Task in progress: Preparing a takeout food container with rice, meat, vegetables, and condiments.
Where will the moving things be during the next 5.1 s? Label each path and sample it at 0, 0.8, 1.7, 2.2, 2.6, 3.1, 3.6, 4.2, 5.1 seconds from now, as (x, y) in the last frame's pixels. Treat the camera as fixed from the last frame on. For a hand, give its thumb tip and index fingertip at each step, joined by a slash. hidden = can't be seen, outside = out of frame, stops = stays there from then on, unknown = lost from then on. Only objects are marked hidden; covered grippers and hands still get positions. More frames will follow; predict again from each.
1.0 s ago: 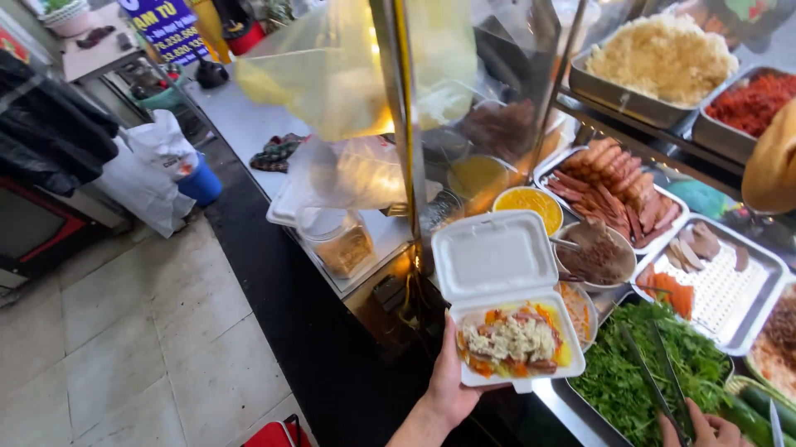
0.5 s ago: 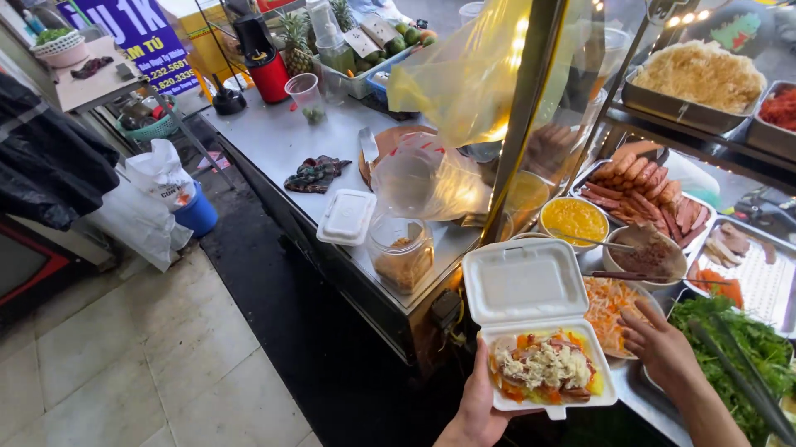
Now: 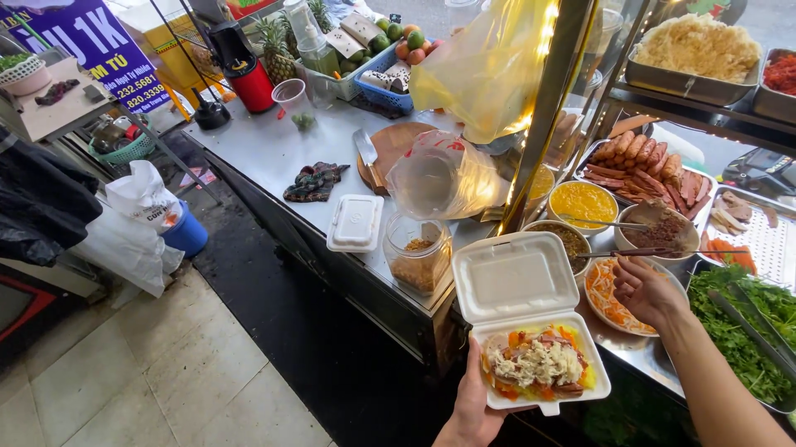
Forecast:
white foam clamshell takeout box with food: (527, 320) (523, 320) (523, 316) (536, 289) (547, 287) (512, 295) (527, 291) (524, 303) outside
metal ladle with brown handle: (609, 255) (612, 253) (635, 232) (718, 287) (711, 327) (722, 322) (716, 306) (593, 261) (611, 256)
left hand: (470, 340)/(511, 334) (472, 348)/(509, 337) (496, 355)/(513, 331) (520, 336)/(531, 307) (530, 335)/(537, 308) (499, 343)/(511, 311) (506, 341)/(523, 309) (494, 353)/(516, 328) (784, 397)/outside
right hand: (624, 258)/(624, 257) (611, 243)/(604, 248) (674, 238)/(663, 231) outside/(789, 293) outside outside outside/(794, 321) (604, 282)/(603, 271) outside

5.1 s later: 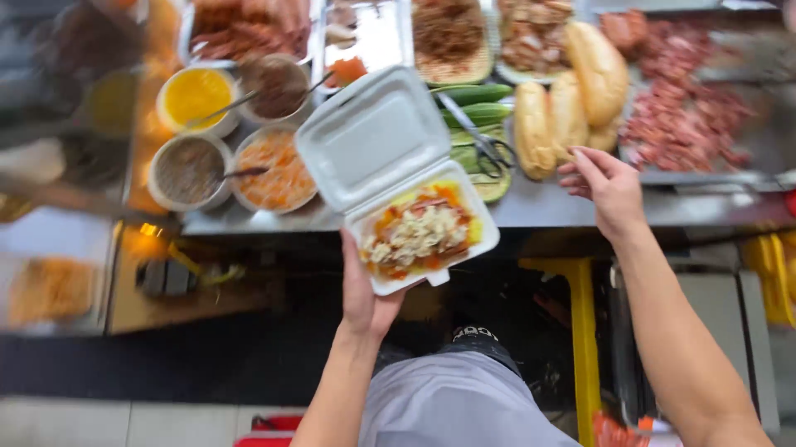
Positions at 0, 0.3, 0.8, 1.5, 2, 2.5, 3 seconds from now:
white foam clamshell takeout box with food: (398, 184) (263, 245) outside outside outside (10, 376) (188, 355)
pinch of fried shallots: hidden hidden hidden (57, 250) outside (63, 400) hidden
left hand: (344, 230)/(387, 206) (222, 318)/(263, 271) outside outside outside outside/(28, 400) (69, 372)/(145, 330)
right hand: (580, 157)/(570, 151) (356, 150)/(349, 145) outside (35, 252)/(44, 254) outside (24, 275)/(39, 283) (168, 349)/(196, 320)

